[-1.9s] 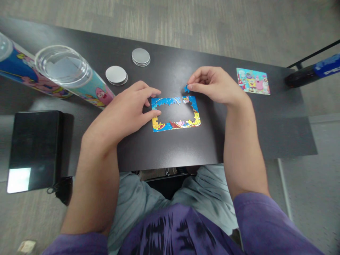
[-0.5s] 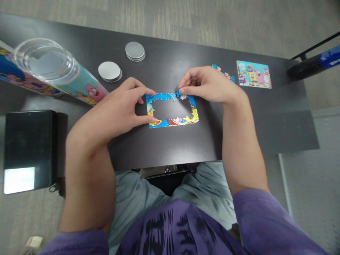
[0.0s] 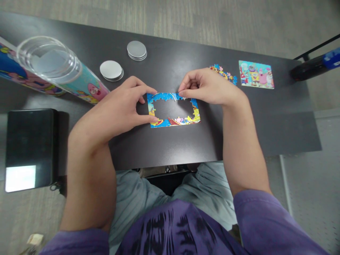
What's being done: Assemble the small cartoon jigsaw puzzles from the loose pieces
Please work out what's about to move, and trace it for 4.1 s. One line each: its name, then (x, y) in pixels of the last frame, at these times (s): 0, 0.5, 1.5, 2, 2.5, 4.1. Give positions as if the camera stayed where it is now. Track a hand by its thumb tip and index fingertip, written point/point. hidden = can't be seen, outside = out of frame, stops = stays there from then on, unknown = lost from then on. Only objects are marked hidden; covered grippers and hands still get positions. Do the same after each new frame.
left hand: (168, 114)/(158, 99) (170, 112)/(171, 100) (181, 120)/(180, 100) (160, 102)/(163, 92) (147, 102)/(153, 96) (157, 94)/(154, 94)
right hand: (172, 102)/(181, 94) (177, 93)/(186, 89) (177, 98)/(185, 92) (177, 91)/(187, 88) (179, 97)/(186, 94) (222, 89)/(225, 88)

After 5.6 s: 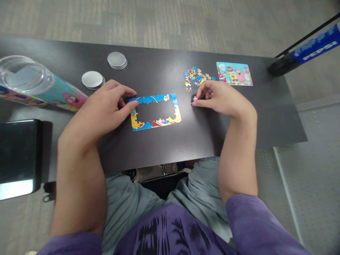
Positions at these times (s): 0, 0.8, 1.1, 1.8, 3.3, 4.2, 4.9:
pink and yellow puzzle piece: hidden (209, 94) (208, 96) (206, 96) (168, 108) (169, 109) (166, 110)
left hand: (139, 101)/(136, 98) (136, 101)/(132, 100) (134, 103)/(132, 99) (137, 103)/(132, 97) (152, 108)/(154, 102) (164, 109)/(164, 109) (162, 109)/(164, 106)
right hand: (188, 105)/(197, 100) (212, 94)/(217, 92) (207, 101)/(212, 99) (205, 101)/(210, 97) (173, 99)/(178, 98) (175, 105)/(183, 102) (213, 87)/(212, 84)

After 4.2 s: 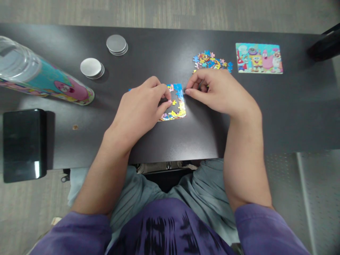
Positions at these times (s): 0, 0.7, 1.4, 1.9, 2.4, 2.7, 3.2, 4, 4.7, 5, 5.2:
yellow and white puzzle piece: hidden hidden hidden hidden hidden hidden hidden (204, 81) (178, 106) stops
left hand: (167, 102)/(168, 102) (165, 102)/(167, 98) (168, 103)/(162, 102) (168, 103)/(164, 102) (167, 100)/(164, 99) (167, 99)/(165, 99) (167, 101)/(167, 99) (164, 104)/(164, 101) (168, 108)/(165, 98) (169, 111)/(166, 99) (169, 111)/(166, 100)
right hand: (180, 97)/(189, 93) (228, 75)/(227, 71) (243, 72)/(241, 70) (229, 77)/(228, 73) (213, 73)/(213, 69) (202, 76)/(197, 74) (204, 78)/(198, 74) (198, 84)/(205, 80) (177, 109)/(179, 106) (179, 108)/(178, 107) (181, 106)/(178, 107)

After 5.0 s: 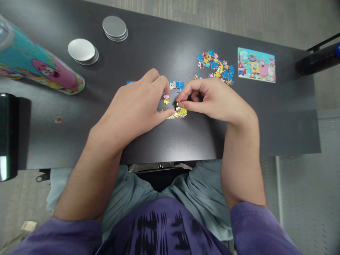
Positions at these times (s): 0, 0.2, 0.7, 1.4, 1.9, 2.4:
left hand: (169, 109)/(166, 96) (169, 109)/(166, 97) (167, 104)/(165, 94) (165, 104)/(165, 97) (167, 101)/(163, 100) (165, 99)/(162, 97)
right hand: (179, 107)/(179, 106) (181, 105)/(178, 106) (176, 97)/(182, 97) (181, 87)/(191, 87) (247, 67)/(243, 66) (225, 74)/(223, 68)

